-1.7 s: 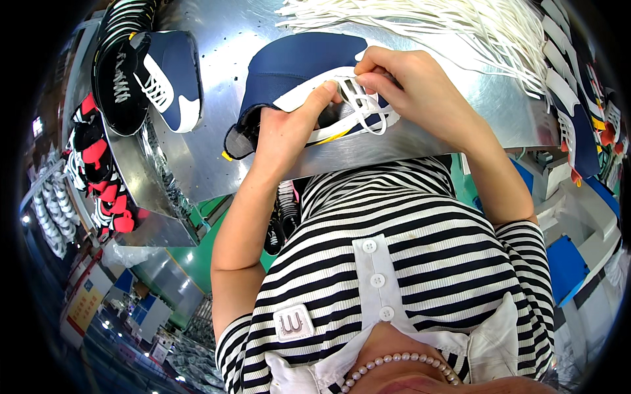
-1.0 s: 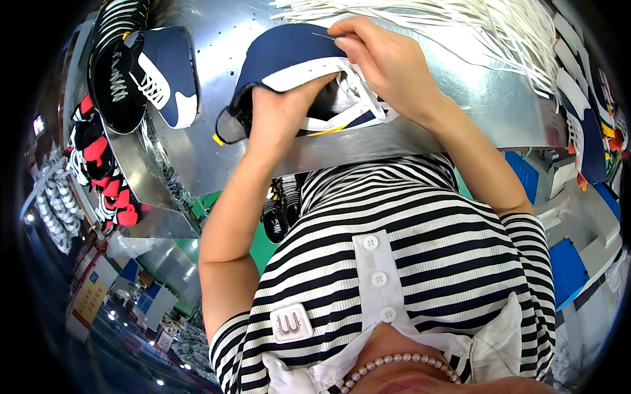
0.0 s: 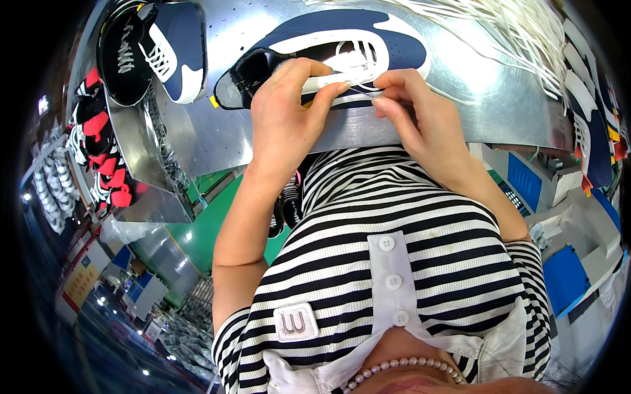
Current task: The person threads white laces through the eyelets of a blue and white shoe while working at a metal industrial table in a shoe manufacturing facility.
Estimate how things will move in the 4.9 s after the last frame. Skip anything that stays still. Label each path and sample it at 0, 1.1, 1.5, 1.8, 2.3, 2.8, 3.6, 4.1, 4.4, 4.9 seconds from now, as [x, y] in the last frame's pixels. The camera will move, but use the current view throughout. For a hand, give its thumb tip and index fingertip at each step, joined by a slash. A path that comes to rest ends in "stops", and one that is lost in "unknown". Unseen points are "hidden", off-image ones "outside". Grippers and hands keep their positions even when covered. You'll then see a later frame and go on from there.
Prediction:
navy and white shoe upper: [325, 57] [316, 70] [318, 80] [301, 84] [303, 86] [311, 82] [300, 47] [300, 45] [307, 51] [311, 50]
white shoelace: [355, 63] [354, 105] [359, 75] [336, 83] [335, 85] [332, 89] [338, 49] [350, 48] [340, 46] [344, 40]
lacing hook tool: [380, 90] [348, 76] [344, 58] [341, 45] [357, 70] [355, 64] [406, 173] [380, 141] [375, 27] [394, 67]
left hand: [345, 85]/[324, 77] [346, 109]/[335, 105] [342, 117]/[328, 106] [330, 82]/[295, 61] [320, 79]/[295, 66] [324, 81]/[309, 63] [310, 56]/[297, 46] [322, 66]/[320, 50] [328, 65]/[324, 52] [348, 66]/[322, 58]
right hand: [378, 104]/[381, 85] [353, 87]/[341, 74] outside [319, 61]/[316, 60] [347, 79]/[352, 67] [346, 77]/[358, 56] [396, 184]/[394, 172] [364, 158]/[365, 149] [348, 38]/[349, 31] [373, 67]/[380, 57]

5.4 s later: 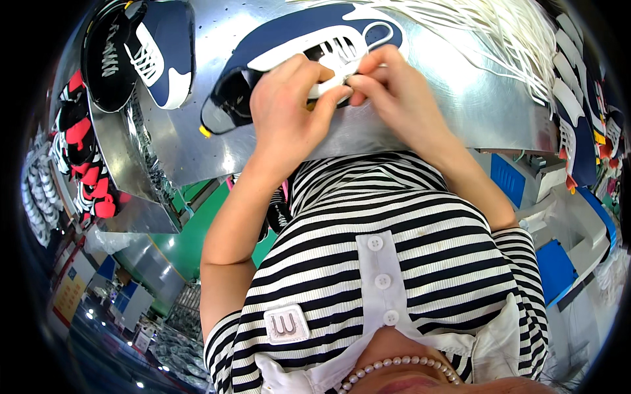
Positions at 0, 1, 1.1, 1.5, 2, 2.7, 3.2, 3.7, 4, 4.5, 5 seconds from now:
navy and white shoe upper: [308, 61] [306, 63] [313, 67] [298, 89] [294, 89] [302, 83] [308, 83] [306, 80] [311, 69] [307, 74] [309, 76]
white shoelace: [347, 55] [353, 78] [354, 81] [333, 86] [335, 88] [332, 92] [342, 86] [332, 80] [334, 66] [336, 72] [340, 66]
lacing hook tool: hidden hidden hidden [351, 43] [359, 65] [362, 59] [364, 55] [357, 63] [355, 110] [370, 92] [369, 100]
left hand: [347, 91]/[328, 81] [332, 103]/[329, 95] [337, 108]/[335, 97] [316, 83]/[273, 53] [318, 78]/[291, 56] [310, 80]/[290, 56] [322, 72]/[297, 44] [321, 71]/[309, 44] [313, 50]/[299, 34] [314, 101]/[303, 84] [333, 96]/[311, 82]

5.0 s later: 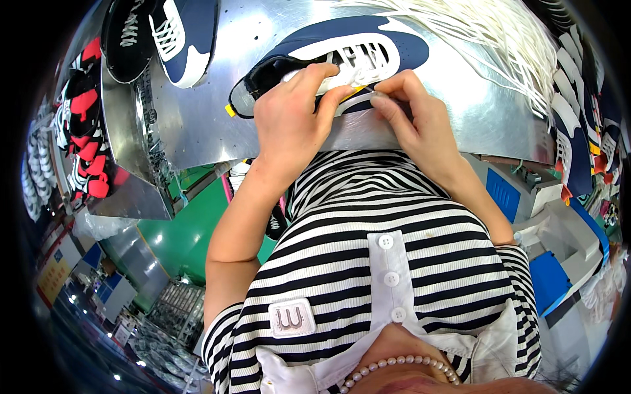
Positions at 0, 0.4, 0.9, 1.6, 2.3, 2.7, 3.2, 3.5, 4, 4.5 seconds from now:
navy and white shoe upper: [330, 67] [332, 61] [340, 81] [347, 85] [343, 84] [340, 84] [183, 108] [123, 105] [130, 39] hidden
navy and white shoe upper: [185, 37] [185, 37] [185, 37] [185, 37] [185, 37] [185, 37] [185, 37] [201, 17] [263, 16] [140, 62]
white shoelace: [361, 61] [358, 56] [372, 86] [376, 85] [379, 85] [381, 87] [199, 86] [123, 109] [127, 38] hidden
lacing hook tool: [385, 96] [397, 72] [411, 47] [408, 56] [426, 80] [417, 68] outside outside outside outside
left hand: [350, 89]/[332, 73] [355, 100]/[347, 83] [341, 126]/[330, 114] [321, 99]/[335, 90] [318, 75]/[332, 63] [284, 121]/[263, 98] [191, 118]/[185, 94] [154, 65]/[141, 59] [158, 4]/outside [122, 72]/[114, 73]
right hand: [375, 100]/[383, 93] [358, 87]/[365, 87] [391, 45]/[395, 44] [398, 66]/[399, 60] [411, 85]/[411, 81] [404, 69]/[407, 62] outside outside outside outside

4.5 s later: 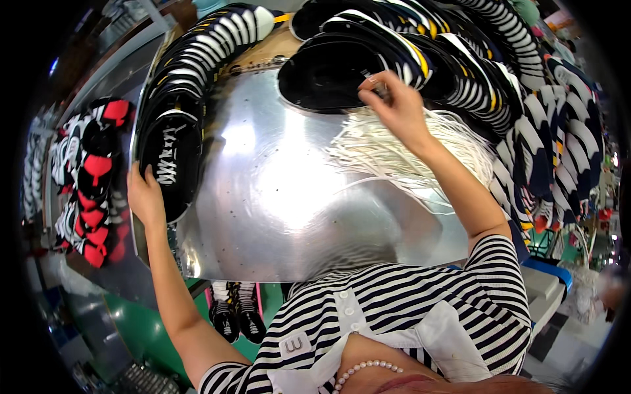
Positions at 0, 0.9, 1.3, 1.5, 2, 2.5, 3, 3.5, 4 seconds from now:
navy and white shoe upper: [172, 158] [189, 147] stops
navy and white shoe upper: [340, 75] [301, 101] [314, 124] [340, 215] [340, 214] [332, 215] [341, 233] [344, 233] [340, 237]
white shoelace: hidden hidden hidden [403, 127] [412, 256] [358, 247] [362, 261] stops
lacing hook tool: [377, 89] [406, 113] [422, 114] [433, 115] [403, 158] [376, 195] [376, 220] [383, 226] hidden
left hand: [156, 161]/[147, 155] [348, 83]/[338, 76] [297, 120]/[306, 111] [258, 226]/[289, 212] [303, 220]/[294, 203] [335, 182]/[350, 194] [355, 218]/[357, 212] [352, 215]/[354, 211] [359, 226]/[352, 213]
right hand: [365, 93]/[370, 85] [390, 112]/[388, 101] [382, 117]/[378, 112] [417, 115]/[413, 106] [399, 200]/[394, 197] [358, 198]/[362, 184] [358, 222]/[371, 208] [370, 224]/[374, 219] [364, 215]/[371, 210]

